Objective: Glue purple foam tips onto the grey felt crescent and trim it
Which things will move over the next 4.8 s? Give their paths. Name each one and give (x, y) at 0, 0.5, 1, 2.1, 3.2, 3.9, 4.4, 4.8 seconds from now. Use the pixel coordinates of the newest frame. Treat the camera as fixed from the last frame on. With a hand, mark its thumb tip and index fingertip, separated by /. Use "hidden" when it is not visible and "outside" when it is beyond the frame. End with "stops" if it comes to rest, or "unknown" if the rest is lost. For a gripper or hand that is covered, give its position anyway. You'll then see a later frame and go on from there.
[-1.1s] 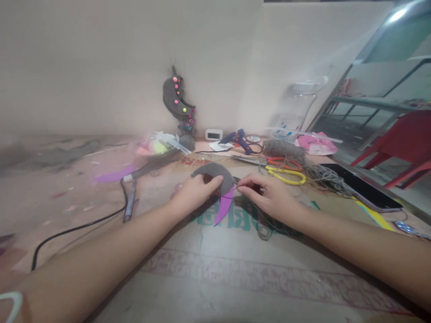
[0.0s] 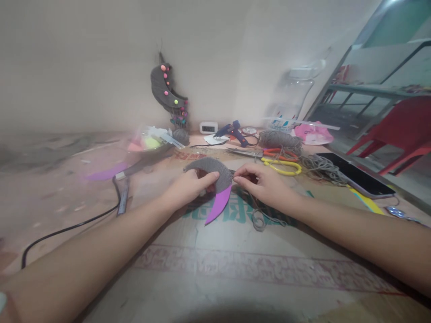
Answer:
left hand: (219, 173)/(211, 189) (218, 171)/(211, 189) (223, 170)/(215, 189) (220, 174)/(218, 165) (221, 174)/(220, 165) (223, 178)/(223, 168) (221, 176)/(221, 167) (221, 176)/(224, 170)
right hand: (235, 178)/(234, 182) (236, 177)/(232, 182) (233, 177)/(235, 186) (231, 183)/(228, 183) (236, 177)/(230, 183) (229, 182)/(232, 192) (238, 166)/(239, 172) (235, 170)/(233, 181)

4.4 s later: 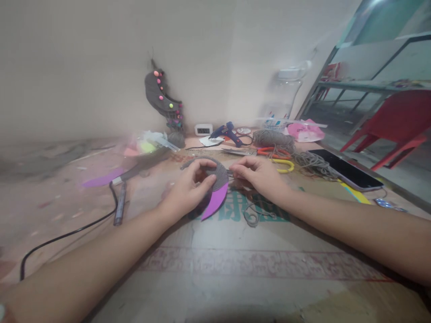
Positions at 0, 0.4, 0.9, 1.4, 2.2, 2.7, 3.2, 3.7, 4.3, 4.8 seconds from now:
grey and purple crescent: (221, 178) (222, 179) (222, 173) (223, 176) (222, 177) (220, 186) stops
pink thread snips: hidden hidden hidden hidden hidden (237, 175) (244, 138) (231, 175) (229, 188) (229, 187)
left hand: (216, 177)/(215, 167) (215, 177)/(218, 170) (223, 183)/(216, 189) (218, 176)/(212, 191) (215, 171)/(215, 176) (213, 175)/(214, 169) (213, 179)/(216, 170) stops
right hand: (231, 166)/(233, 172) (228, 170)/(227, 181) (229, 169)/(233, 181) (228, 171)/(231, 182) (226, 174)/(230, 185) (240, 176)/(237, 172) (250, 149)/(243, 150) (235, 179)/(225, 167) (232, 189)/(225, 183) (231, 190)/(228, 185)

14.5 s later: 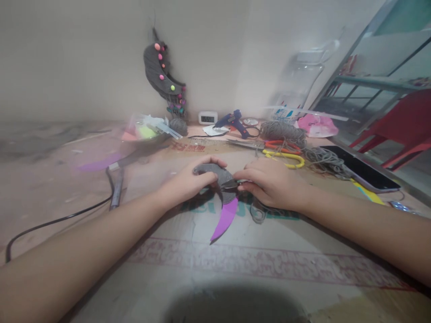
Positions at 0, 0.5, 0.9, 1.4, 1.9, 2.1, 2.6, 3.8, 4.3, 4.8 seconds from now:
grey and purple crescent: (226, 184) (225, 184) (225, 185) (226, 185) (225, 183) (224, 183) (224, 183) (225, 170) (222, 165) (220, 162)
pink thread snips: (236, 186) (234, 189) (234, 190) (236, 187) (235, 189) (235, 188) (234, 188) (257, 152) stops
left hand: (216, 178)/(224, 168) (215, 179)/(224, 169) (215, 180)/(224, 170) (215, 179)/(224, 169) (215, 178)/(224, 168) (215, 178)/(224, 168) (215, 178)/(223, 168) (224, 164)/(215, 175) (220, 160)/(209, 174) (217, 158)/(206, 169)
right hand: (239, 186)/(234, 180) (238, 190)/(234, 185) (237, 191)/(235, 187) (240, 187)/(234, 181) (239, 188)/(234, 183) (239, 189)/(233, 184) (238, 189)/(234, 185) (236, 165)/(235, 175) (230, 175)/(231, 184) (229, 180)/(231, 188)

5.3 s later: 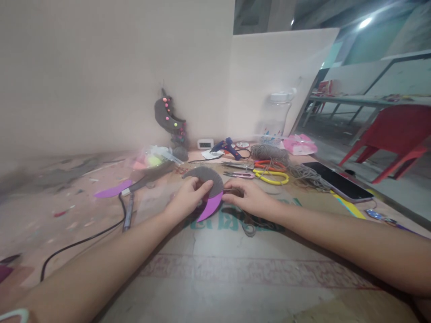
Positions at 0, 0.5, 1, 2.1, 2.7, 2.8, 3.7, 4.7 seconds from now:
grey and purple crescent: (216, 184) (218, 187) (219, 186) (206, 173) (211, 179) (212, 178) (207, 176) (206, 177)
blue hot glue gun: (225, 145) (225, 145) (225, 145) (225, 145) (225, 146) (224, 146) (251, 175) (247, 185)
right hand: (221, 197)/(220, 194) (224, 193)/(223, 198) (226, 186)/(223, 197) (231, 185)/(227, 180) (229, 157)/(231, 151) (226, 157)/(229, 151) (246, 183)/(247, 188) unknown

